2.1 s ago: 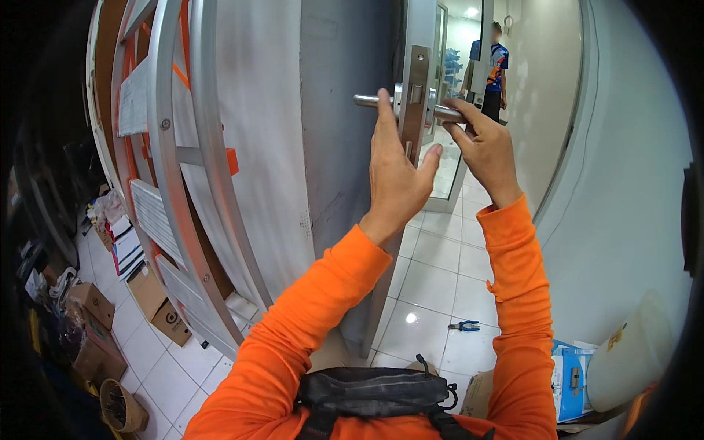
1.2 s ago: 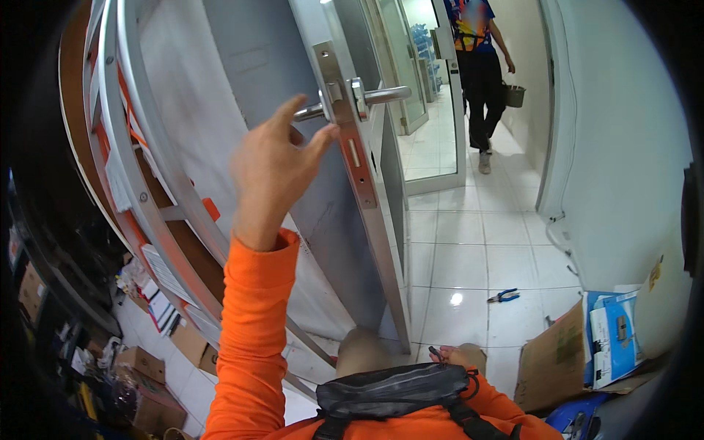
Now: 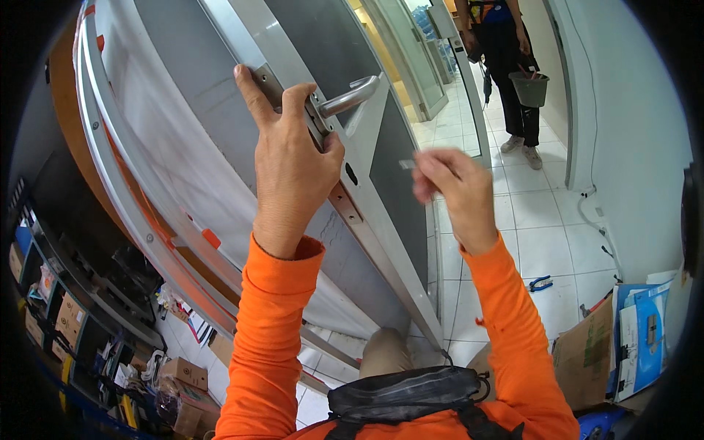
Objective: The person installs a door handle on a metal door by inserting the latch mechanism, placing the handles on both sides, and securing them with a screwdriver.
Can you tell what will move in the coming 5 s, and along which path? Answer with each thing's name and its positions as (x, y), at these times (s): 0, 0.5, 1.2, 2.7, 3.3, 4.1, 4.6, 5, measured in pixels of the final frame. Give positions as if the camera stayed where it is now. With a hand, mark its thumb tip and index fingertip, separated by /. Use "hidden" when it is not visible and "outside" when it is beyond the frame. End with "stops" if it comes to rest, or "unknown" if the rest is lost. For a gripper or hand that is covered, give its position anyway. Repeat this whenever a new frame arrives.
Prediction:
grey metal door: (343, 200) (330, 206) (333, 199) (349, 195) (360, 198) (350, 193) (353, 191) (357, 192)
inner steel lever handle: hidden hidden (268, 140) (282, 130) (285, 129) (287, 128) stops
silver handle screw: (407, 164) (327, 132) (327, 130) (343, 121) (350, 117) (347, 121) (352, 117) (354, 117)
left hand: (324, 135)/(310, 86) (315, 139)/(302, 90) (288, 154)/(281, 127) (324, 147)/(291, 104) (343, 127)/(291, 99) (270, 136)/(270, 127) (270, 121)/(283, 119) (275, 120)/(285, 117)
right hand: (427, 164)/(418, 166) (346, 130)/(340, 120) (339, 129)/(348, 120) (354, 123)/(358, 115) (360, 115)/(367, 107) (355, 120)/(353, 112) (361, 120)/(358, 114) (363, 118)/(361, 111)

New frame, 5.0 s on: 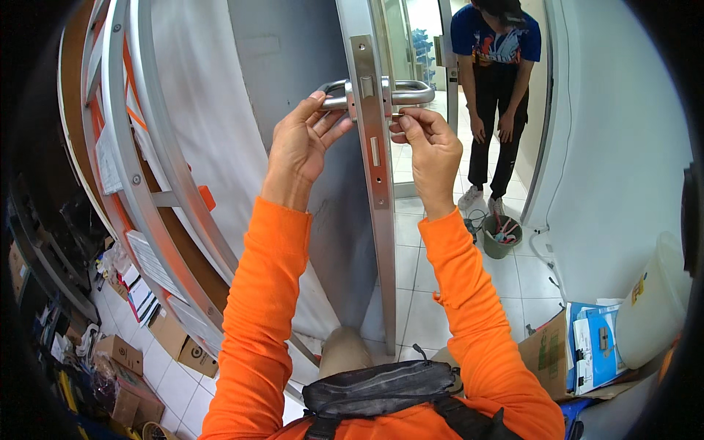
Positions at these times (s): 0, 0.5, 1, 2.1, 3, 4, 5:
grey metal door: (378, 181) (366, 183) (367, 182) (368, 182) (405, 178) stops
inner steel lever handle: (334, 101) (322, 104) (322, 104) (325, 104) (361, 99) stops
silver handle screw: (396, 114) (384, 118) (385, 115) (387, 116) (423, 115) hidden hidden
left hand: (321, 93)/(325, 94) (309, 95)/(314, 97) (307, 95)/(313, 96) (310, 96)/(315, 97) (345, 89)/(356, 90) (344, 90)/(354, 91) (329, 92)/(346, 96)
right hand: (406, 118)/(402, 112) (398, 119)/(391, 115) (395, 117)/(390, 112) (396, 131)/(395, 116) (433, 115)/(427, 113) (432, 107)/(424, 109) (432, 109)/(427, 112)

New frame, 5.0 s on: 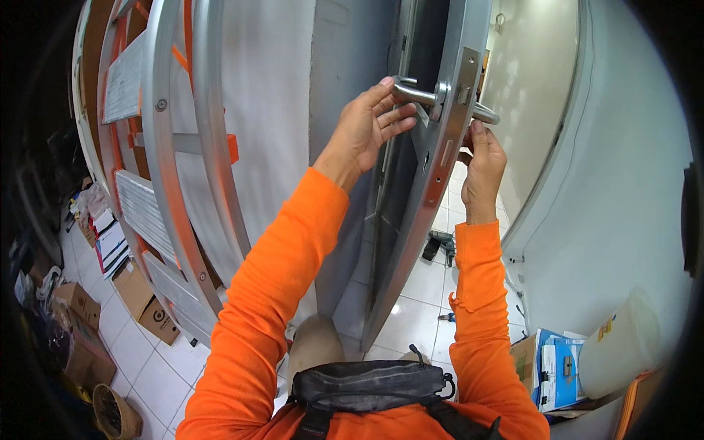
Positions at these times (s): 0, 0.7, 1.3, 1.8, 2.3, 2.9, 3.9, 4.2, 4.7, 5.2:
grey metal door: (437, 181) (436, 180) (441, 182) (421, 189) (421, 258) (411, 257) (417, 248) (427, 190) stops
silver handle screw: hidden hidden hidden (454, 312) outside hidden hidden hidden (524, 404) (463, 392)
left hand: (388, 79)/(399, 88) (392, 85)/(398, 89) (398, 87)/(402, 91) (394, 127)/(400, 123) (430, 212)/(406, 176) (419, 205)/(400, 175) (421, 213)/(401, 174) (425, 217)/(401, 175) (433, 279)/(448, 270) (457, 388)/(463, 387)
right hand: (473, 125)/(465, 126) (476, 123)/(465, 125) (479, 125)/(468, 126) (443, 300)/(438, 299) outside/(479, 439) outside outside outside (518, 406)/(523, 401) (463, 400)/(473, 394)

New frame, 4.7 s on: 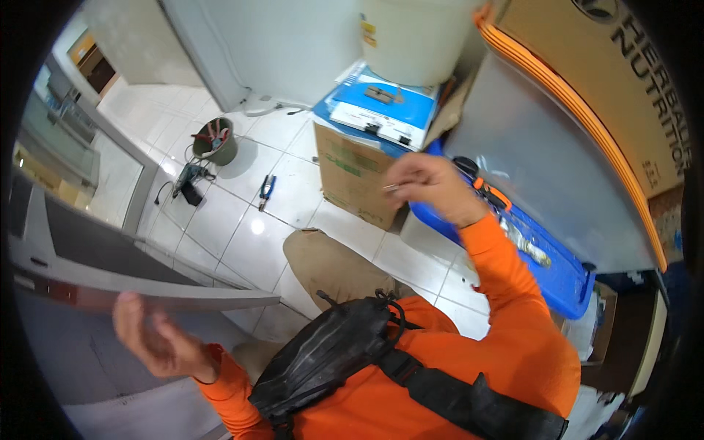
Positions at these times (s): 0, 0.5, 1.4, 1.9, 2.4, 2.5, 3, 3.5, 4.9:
silver handle screw: (391, 188) (337, 254) (326, 247) (321, 242) (277, 249) (272, 251) (267, 250) (256, 250) (200, 274)
silver handle screw: hidden hidden hidden (447, 183) (282, 238) (276, 239) (263, 235) (273, 237) hidden
left hand: (159, 306)/(143, 294) (329, 260)/(330, 251) (323, 242)/(328, 239) (317, 249)/(316, 236) (277, 255)/(272, 244) (271, 257)/(268, 246) (264, 258)/(261, 249) (260, 259)/(251, 245) (210, 283)/(199, 282)
right hand: (389, 197)/(386, 188) (347, 259)/(345, 243) (473, 186)/(475, 189) (453, 186)/(453, 184) (286, 245)/(283, 241) (281, 247)/(277, 242) (269, 236)/(270, 245) (281, 227)/(281, 238) (468, 195)/(462, 184)

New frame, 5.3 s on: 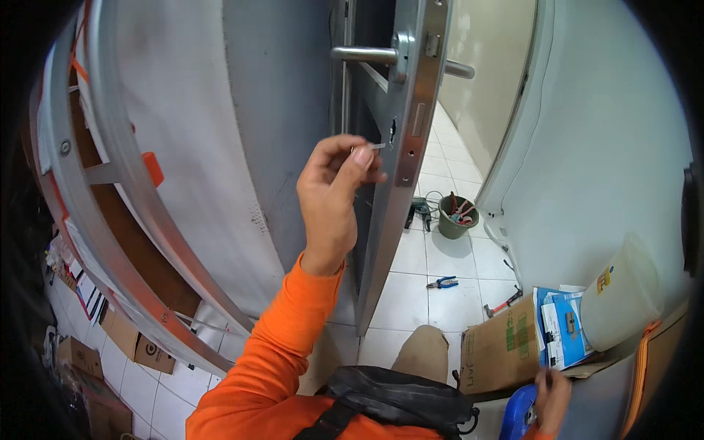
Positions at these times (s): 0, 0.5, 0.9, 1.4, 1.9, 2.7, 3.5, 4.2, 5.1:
grey metal door: (410, 154) (419, 149) (405, 157) (387, 155) (385, 156) (382, 152) (339, 148) (383, 154) (405, 156)
silver handle screw: (376, 146) (378, 83) (382, 82) (368, 81) (368, 81) hidden hidden hidden hidden
silver handle screw: hidden hidden hidden (414, 85) (412, 85) (409, 85) (365, 83) hidden hidden
left hand: (361, 152)/(359, 141) (367, 79)/(363, 72) (370, 82)/(366, 77) (354, 76)/(342, 75) (357, 79)/(348, 80) (410, 131)/(363, 78) (363, 118)/(314, 78) (356, 74)/(354, 72) (364, 73)/(363, 70)
right hand: (544, 376)/(546, 373) (458, 85)/(452, 52) (448, 75)/(444, 61) (430, 102)/(421, 91) (427, 80)/(415, 79) (418, 89)/(414, 81) (380, 79)/(371, 77) (418, 85)/(411, 82) (441, 91)/(437, 83)

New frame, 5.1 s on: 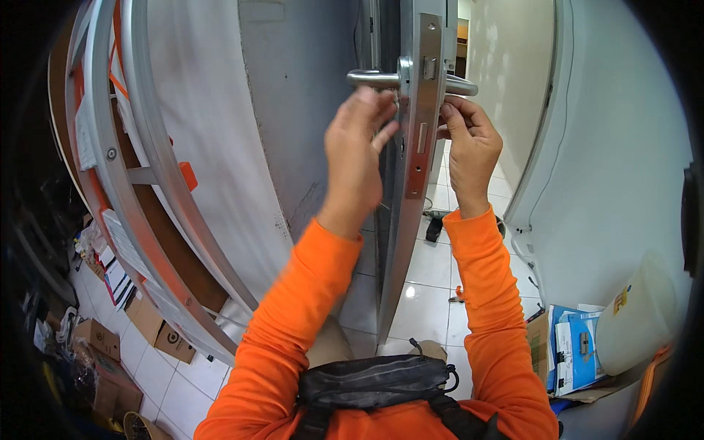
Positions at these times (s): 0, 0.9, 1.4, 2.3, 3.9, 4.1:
grey metal door: (417, 169) (394, 167) (385, 167) (390, 168) hidden (402, 172)
inner steel lever handle: (373, 79) (359, 77) (352, 76) (352, 79) hidden (367, 68)
left hand: (372, 94)/(376, 90) (351, 65)/(360, 68) (340, 67)/(351, 66) (334, 66)/(336, 69) unknown
right hand: (449, 106)/(446, 99) (424, 98)/(418, 96) (414, 94)/(408, 97) (420, 100)/(416, 97) (530, 422)/(536, 422) (537, 433)/(539, 436)

